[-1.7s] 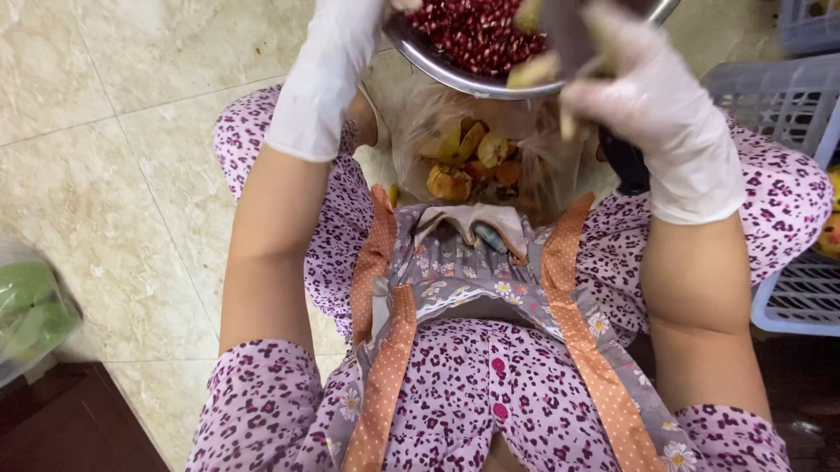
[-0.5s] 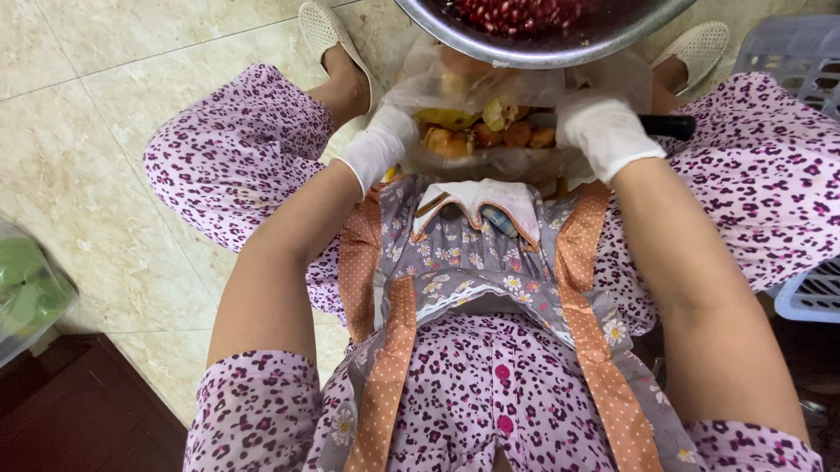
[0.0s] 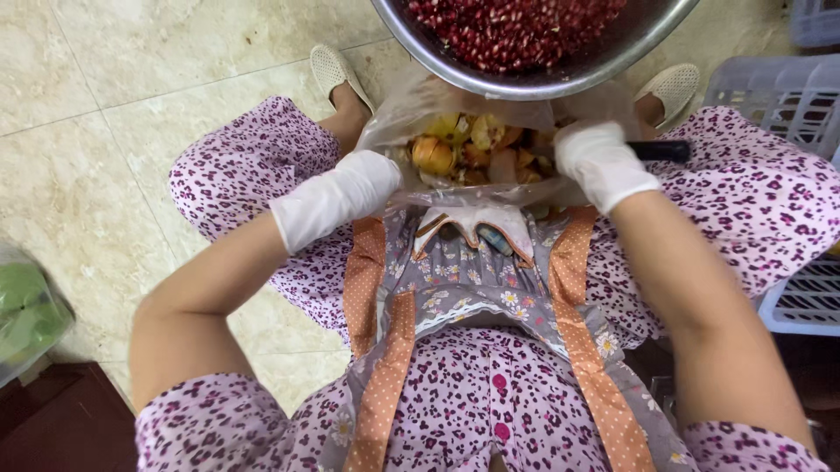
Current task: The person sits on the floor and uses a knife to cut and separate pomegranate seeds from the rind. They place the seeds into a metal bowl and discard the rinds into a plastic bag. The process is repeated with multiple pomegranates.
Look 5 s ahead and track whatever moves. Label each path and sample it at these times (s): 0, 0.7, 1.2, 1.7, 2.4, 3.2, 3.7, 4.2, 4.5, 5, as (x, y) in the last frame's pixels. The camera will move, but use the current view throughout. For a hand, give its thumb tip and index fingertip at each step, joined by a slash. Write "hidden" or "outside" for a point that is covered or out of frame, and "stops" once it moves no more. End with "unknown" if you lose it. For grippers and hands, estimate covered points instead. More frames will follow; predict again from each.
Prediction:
black-handled knife: (638, 151) (611, 137) (665, 55) (596, 107) (589, 120) (567, 86) (566, 68) (565, 50) (562, 39) (555, 50)
yellow pomegranate: outside outside outside outside outside outside outside outside (522, 1) outside
clear plastic bag of rinds: (483, 147) (499, 192) stops
left hand: (384, 205)/(389, 198) (474, 160)/(472, 146) outside outside (533, 49)/outside outside outside (526, 4)/outside outside outside
right hand: (570, 163)/(577, 162) (573, 122)/(547, 111) (655, 4)/outside (579, 24)/outside (559, 38)/outside (559, 65)/outside (566, 45)/outside (554, 51)/outside (563, 46)/outside (552, 57)/outside

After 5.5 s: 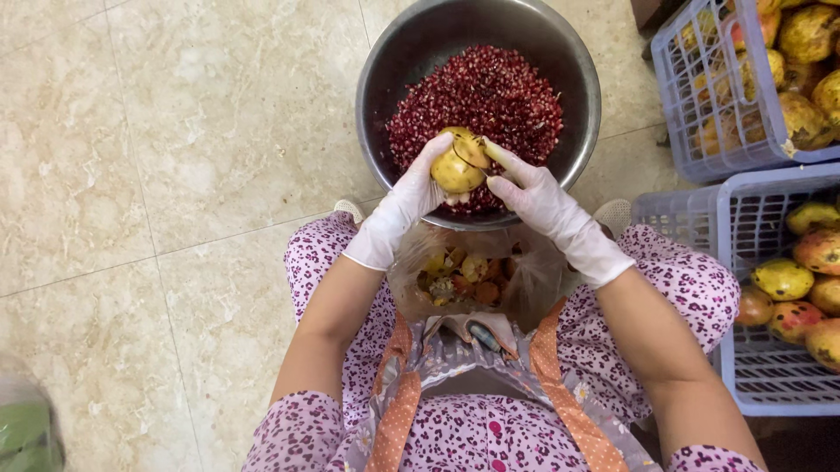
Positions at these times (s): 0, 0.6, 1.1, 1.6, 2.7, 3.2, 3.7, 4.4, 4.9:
black-handled knife: (493, 181) (525, 217) (524, 222) (509, 201) hidden (504, 188) (502, 184) stops
yellow pomegranate: (459, 160) (459, 164) (463, 167) (454, 149) (447, 139) (468, 151) (463, 155) (465, 141) (461, 149)
pomegranate crown cap: hidden hidden (483, 157) (480, 119) (481, 267) hidden hidden hidden hidden
left hand: (442, 129)/(474, 151) (454, 142)/(474, 148) (463, 148)/(469, 148) (452, 134)/(455, 123) (440, 132)/(437, 108) (481, 147)/(465, 118) (446, 124)/(477, 136) (470, 131)/(459, 109) (444, 122)/(476, 139)
right hand: (488, 182)/(490, 143) (495, 181)/(486, 152) (493, 180)/(490, 158) (499, 139)/(490, 154) (482, 268)/(468, 242) (489, 184)/(491, 152) (501, 191)/(499, 148) (486, 183)/(493, 140) (499, 186)/(497, 142)

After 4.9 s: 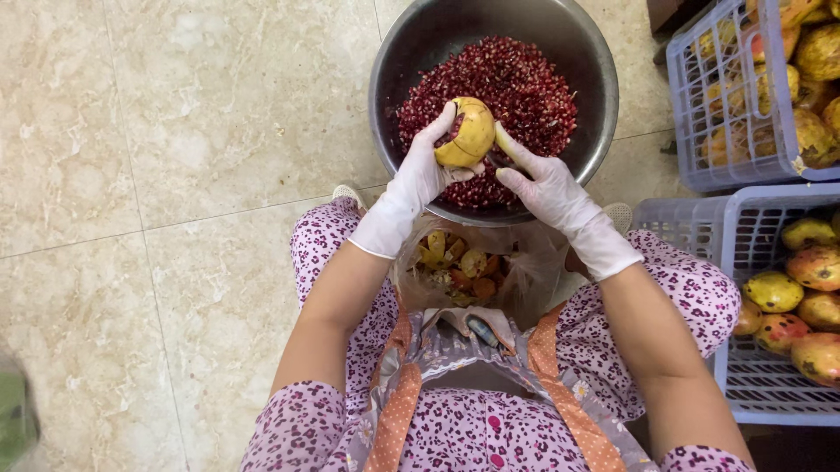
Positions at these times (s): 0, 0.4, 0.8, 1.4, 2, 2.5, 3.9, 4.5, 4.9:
black-handled knife: (501, 168) (522, 212) (499, 169) hidden hidden hidden (511, 179) (518, 216) (507, 172)
left hand: (449, 102)/(480, 123) (472, 115)/(448, 90) (468, 113)/(459, 86) (449, 108)/(451, 102) (467, 116)/(456, 91) (445, 103)/(481, 128) (449, 106)/(456, 98) (485, 127)/(459, 96) (451, 104)/(474, 118)
right hand: (502, 174)/(503, 127) (500, 167)/(495, 137) (494, 171)/(500, 120) (495, 177)/(501, 130) (491, 171)/(493, 125) (502, 175)/(501, 125) (490, 182)/(497, 130) (498, 166)/(488, 140) (496, 174)/(504, 124)

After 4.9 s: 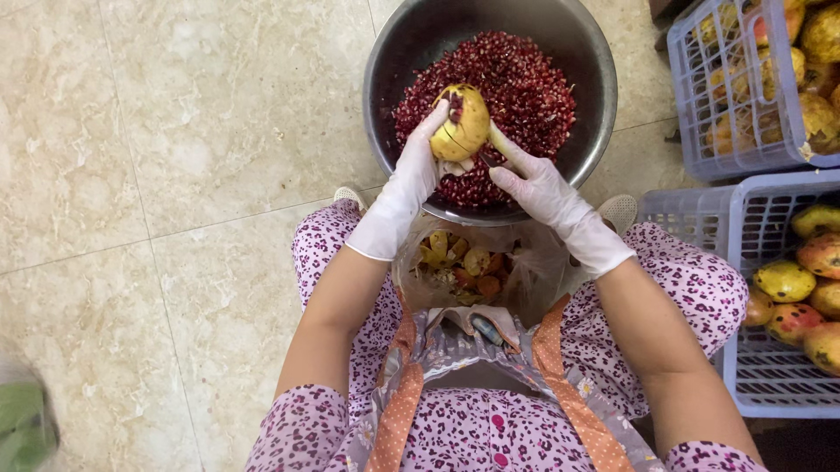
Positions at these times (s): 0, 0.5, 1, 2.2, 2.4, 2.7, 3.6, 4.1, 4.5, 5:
black-handled knife: (504, 168) (510, 203) (536, 209) (560, 124) (514, 128) (508, 135) (481, 163) (509, 152) (495, 168) (497, 166)
yellow pomegranate: (459, 123) (497, 132) (483, 144) (467, 116) (469, 117) (474, 112) (488, 117) (494, 113) (500, 113) (506, 113)
left hand: (445, 101)/(470, 115) (499, 140)/(473, 105) (461, 106)/(482, 122) (456, 145)/(435, 112) (467, 140)/(459, 118) (457, 105)/(467, 114) (464, 114)/(485, 111) (467, 117)/(486, 110) (471, 123)/(487, 111) (475, 125)/(491, 118)
right hand: (492, 171)/(499, 120) (513, 114)/(497, 129) (482, 147)/(495, 133) (567, 115)/(551, 113) (507, 193)/(502, 137) (506, 172)/(514, 138) (489, 188)/(481, 184) (493, 193)/(485, 191) stops

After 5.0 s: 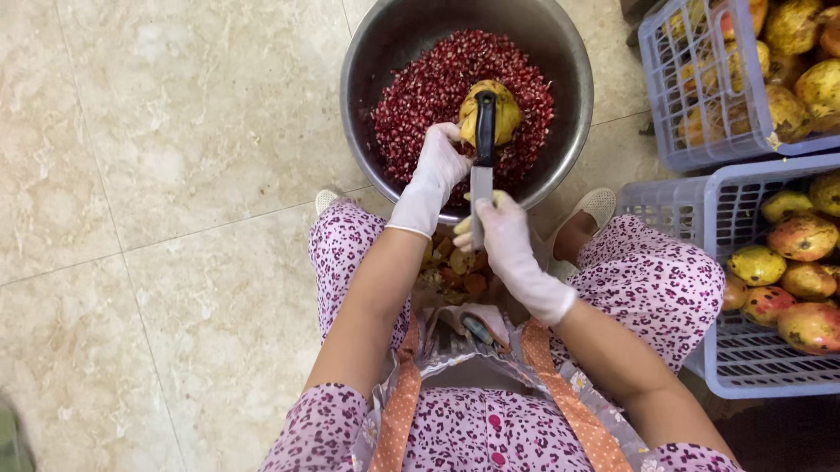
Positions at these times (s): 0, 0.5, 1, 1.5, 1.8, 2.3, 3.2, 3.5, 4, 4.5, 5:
black-handled knife: (483, 168) (486, 167) (510, 154) (540, 131) (517, 144) (486, 141) (477, 169) (476, 169) (484, 162) (508, 155) (533, 135)
yellow pomegranate: (488, 114) (491, 112) (489, 112) (484, 114) (473, 107) (470, 117) (473, 122) (474, 120) (481, 118) (484, 108) (483, 109)
left hand: (458, 128)/(474, 119) (455, 112)/(469, 112) (470, 113)/(478, 109) (476, 116)/(476, 116) (452, 104)/(464, 97) (457, 121)/(465, 111) (464, 114)/(484, 109) (460, 115)/(481, 111) (465, 123)/(478, 113) (478, 133)/(484, 120) (485, 117)/(488, 125)
right hand: (487, 196)/(475, 195) (494, 194)/(481, 194) (513, 177)/(493, 173) (511, 172)/(495, 175) (500, 175)/(486, 179) (490, 176)/(473, 185) (488, 205)/(470, 207) (486, 202)/(470, 205) (495, 199)/(479, 200) (507, 194)/(490, 193) (516, 187)/(497, 188)

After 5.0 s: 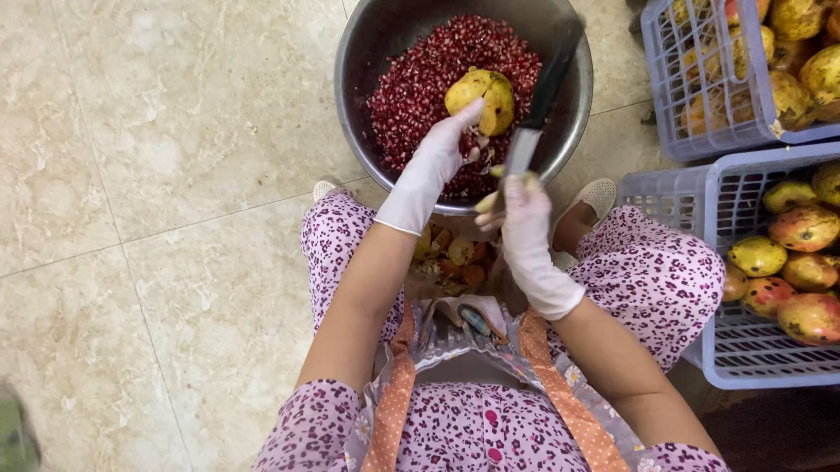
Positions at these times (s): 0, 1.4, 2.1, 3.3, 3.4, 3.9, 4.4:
black-handled knife: (530, 127) (534, 132) (479, 163) (548, 103) (492, 137) (544, 122) (501, 134)
yellow pomegranate: (480, 101) (469, 102) (473, 100) (464, 101) (454, 104) stops
left hand: (482, 109)/(486, 117) (466, 99)/(479, 99) (463, 120)/(469, 109) (456, 108)/(469, 85) (454, 111)/(457, 87) (456, 103)/(468, 102) (453, 106)/(465, 103)
right hand: (513, 180)/(495, 182) (500, 188)/(480, 192) (493, 194)/(476, 195) (517, 166)/(495, 170) (505, 171)/(484, 178) (500, 182)/(486, 188) (495, 189)/(474, 197)

